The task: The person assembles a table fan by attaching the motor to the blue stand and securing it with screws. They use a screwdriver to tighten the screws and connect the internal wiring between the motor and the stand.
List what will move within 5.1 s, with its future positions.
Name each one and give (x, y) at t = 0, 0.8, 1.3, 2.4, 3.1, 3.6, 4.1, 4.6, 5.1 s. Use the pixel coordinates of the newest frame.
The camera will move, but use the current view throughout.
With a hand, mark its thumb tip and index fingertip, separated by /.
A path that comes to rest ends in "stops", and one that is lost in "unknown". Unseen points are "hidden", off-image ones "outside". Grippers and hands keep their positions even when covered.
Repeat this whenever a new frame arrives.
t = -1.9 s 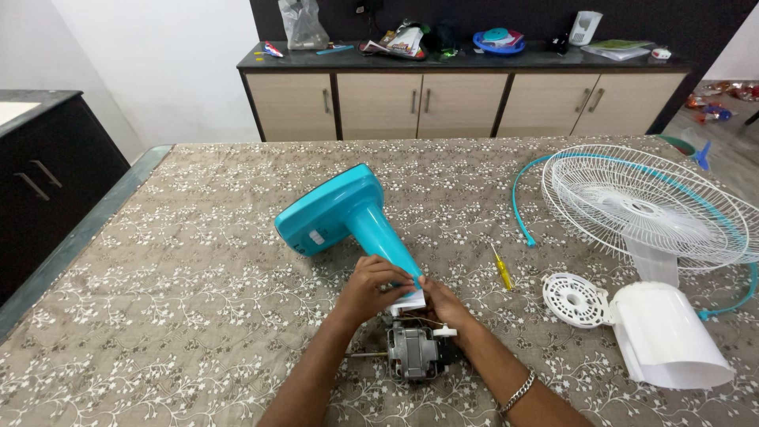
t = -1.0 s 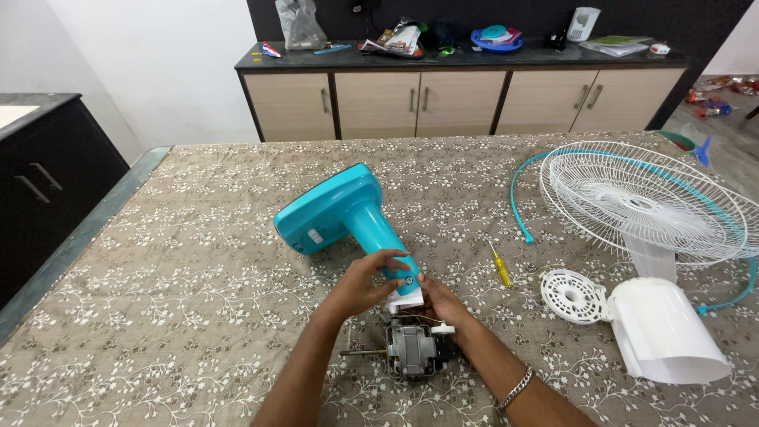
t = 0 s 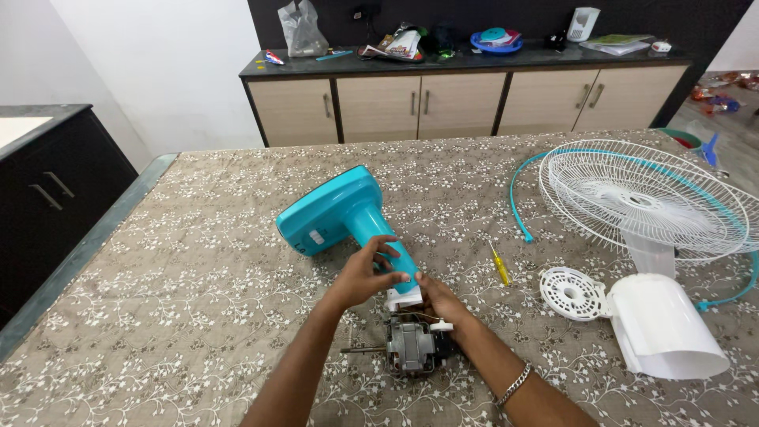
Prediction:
teal fan stand with attached motor: (370, 230) (372, 229) (371, 230) (370, 231) (375, 198) (375, 210) (343, 246) (324, 255) (326, 262)
left hand: (403, 278)/(396, 241) (405, 280)/(396, 236) (407, 279)/(399, 238) (379, 245)/(352, 244) (406, 226)/(390, 211) (412, 237)/(416, 240) (370, 272)/(393, 259) (362, 280)/(374, 251) (369, 276)/(377, 273)
right hand: (420, 271)/(406, 283) (420, 271)/(408, 285) (419, 272)/(408, 287) (414, 276)/(404, 287) (428, 261)/(435, 253) (419, 280)/(438, 258) (418, 273)/(432, 258) (444, 280)/(447, 284) (438, 278)/(440, 279)

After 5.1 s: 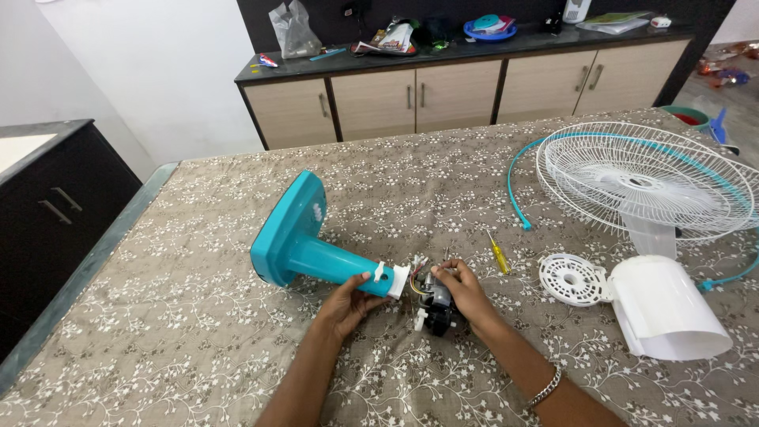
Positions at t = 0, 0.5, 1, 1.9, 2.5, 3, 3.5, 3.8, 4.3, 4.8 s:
teal fan stand with attached motor: (324, 261) (320, 278) (320, 275) (318, 270) stops
yellow screwdriver: (498, 255) (498, 255) (493, 250) (484, 238) (397, 265) (397, 262) (386, 265) (387, 264) (386, 266) (380, 267)
right hand: (436, 271)/(438, 272) (433, 259)/(437, 252) (471, 251)/(486, 246) (481, 242)/(485, 232) (397, 268)/(400, 254) (395, 268)/(399, 252) (394, 266)/(382, 248) (396, 264)/(383, 246) (397, 270)/(385, 254) (385, 270)/(377, 257)

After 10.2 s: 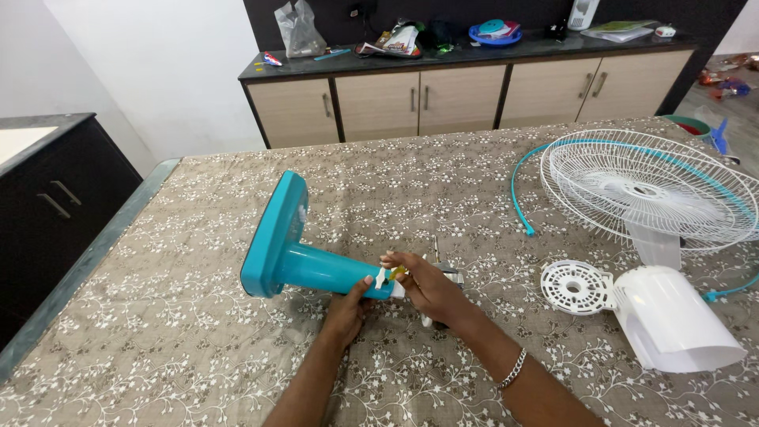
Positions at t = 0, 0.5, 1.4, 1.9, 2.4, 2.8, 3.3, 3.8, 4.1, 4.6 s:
right hand: (402, 279)/(389, 254) (390, 284)/(381, 268) (400, 275)/(393, 262) (394, 281)/(390, 261) (395, 279)/(400, 263) (402, 274)/(393, 253) (393, 280)/(391, 265) (399, 278)/(398, 265) (393, 279)/(386, 257) (392, 278)/(393, 264)

